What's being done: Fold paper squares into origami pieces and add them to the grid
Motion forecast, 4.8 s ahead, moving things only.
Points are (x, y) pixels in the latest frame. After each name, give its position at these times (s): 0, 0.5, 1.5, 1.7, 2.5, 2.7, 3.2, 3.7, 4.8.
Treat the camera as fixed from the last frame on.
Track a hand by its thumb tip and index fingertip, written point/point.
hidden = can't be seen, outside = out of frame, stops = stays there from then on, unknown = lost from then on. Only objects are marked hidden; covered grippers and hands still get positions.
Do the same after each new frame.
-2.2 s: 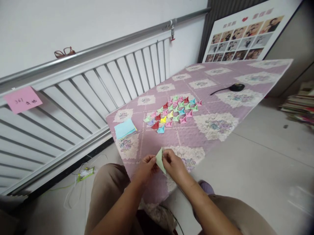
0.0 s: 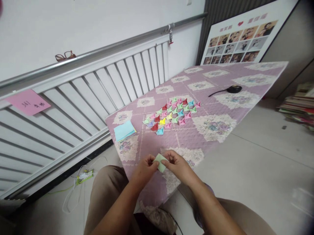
light green origami paper: (160, 163) (162, 160) (167, 163) (166, 162) (167, 166) stops
left hand: (160, 162)/(156, 164) (164, 162)/(161, 157) (166, 167)/(167, 169) (164, 167)/(166, 169) (160, 165)/(161, 162) (159, 165)/(161, 164) (160, 164)/(161, 166) (160, 164)/(162, 163) (160, 167)/(163, 169)
right hand: (161, 160)/(163, 158) (163, 157)/(165, 161) (166, 152)/(168, 159) (168, 151)/(169, 158) (167, 157)/(169, 162) (166, 158)/(168, 163) (170, 163)/(168, 161) (171, 164)/(171, 164) (171, 167)/(170, 170)

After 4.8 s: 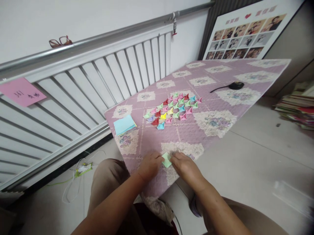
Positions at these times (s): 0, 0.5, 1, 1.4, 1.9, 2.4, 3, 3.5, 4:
left hand: (161, 161)/(164, 163) (159, 169)/(167, 164) (159, 172)/(166, 166) (160, 171)/(166, 166) (162, 161)/(161, 158) (162, 162)/(162, 158) (161, 160)/(163, 161) (161, 164)/(162, 165) (160, 165)/(160, 168)
right hand: (172, 161)/(171, 164) (173, 164)/(170, 164) (170, 167)/(167, 166) (170, 167)/(169, 167) (172, 160)/(172, 155) (171, 160)/(169, 155) (170, 160)/(167, 161) (171, 163)/(170, 165) (171, 164)/(171, 166)

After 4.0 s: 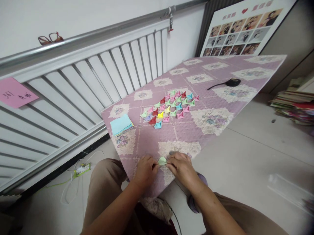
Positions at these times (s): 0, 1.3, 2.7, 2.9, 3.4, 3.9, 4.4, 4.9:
left hand: (157, 164)/(157, 167) (158, 163)/(156, 163) (159, 167)/(159, 166) (158, 165)/(159, 166) (158, 162)/(159, 166) (158, 161)/(158, 163) (157, 161)/(158, 162) (159, 163)/(160, 161)
right hand: (167, 164)/(168, 165) (167, 160)/(169, 158) (170, 165)/(168, 164) (170, 165)/(167, 164) (169, 163)/(167, 163) (168, 158)/(170, 160) (167, 162)/(164, 159) (166, 161)/(164, 159)

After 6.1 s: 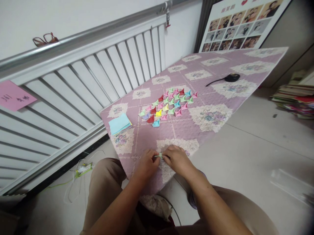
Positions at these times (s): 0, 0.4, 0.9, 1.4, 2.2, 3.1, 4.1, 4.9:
light green origami paper: (160, 155) (160, 156) (161, 148) (161, 148) (159, 154) stops
left hand: (157, 158)/(159, 157) (158, 157)/(160, 156) (159, 154)/(157, 146) (159, 151)/(163, 145) (156, 153)/(161, 151) (154, 162)/(159, 156) (151, 161)/(156, 154) (155, 155)/(157, 155)
right hand: (163, 156)/(163, 158) (163, 155)/(163, 156) (166, 149)/(163, 148) (165, 149)/(163, 150) (163, 152)/(161, 152) (161, 158)/(159, 157) (162, 158)/(159, 156) (160, 156)/(159, 156)

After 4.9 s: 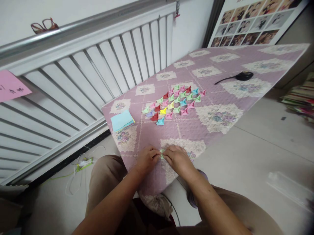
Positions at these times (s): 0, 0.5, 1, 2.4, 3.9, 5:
right hand: (165, 156)/(163, 156) (165, 153)/(167, 155) (166, 151)/(170, 153) (165, 156)/(163, 153) (169, 152)/(166, 153) (167, 151)/(168, 155)

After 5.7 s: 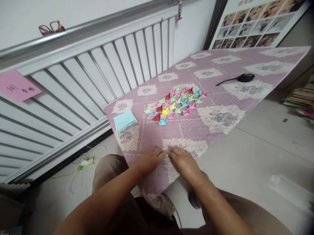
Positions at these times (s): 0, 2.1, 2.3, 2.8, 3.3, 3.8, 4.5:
light green origami paper: (167, 155) (166, 146) (166, 144) (169, 145) (172, 150) (169, 151) (173, 149)
right hand: (172, 156)/(168, 155) (170, 145)/(171, 148) (172, 144)/(172, 146) (176, 144)/(175, 146) (177, 147)/(174, 143) (173, 149)/(172, 150) (180, 147)/(176, 143)

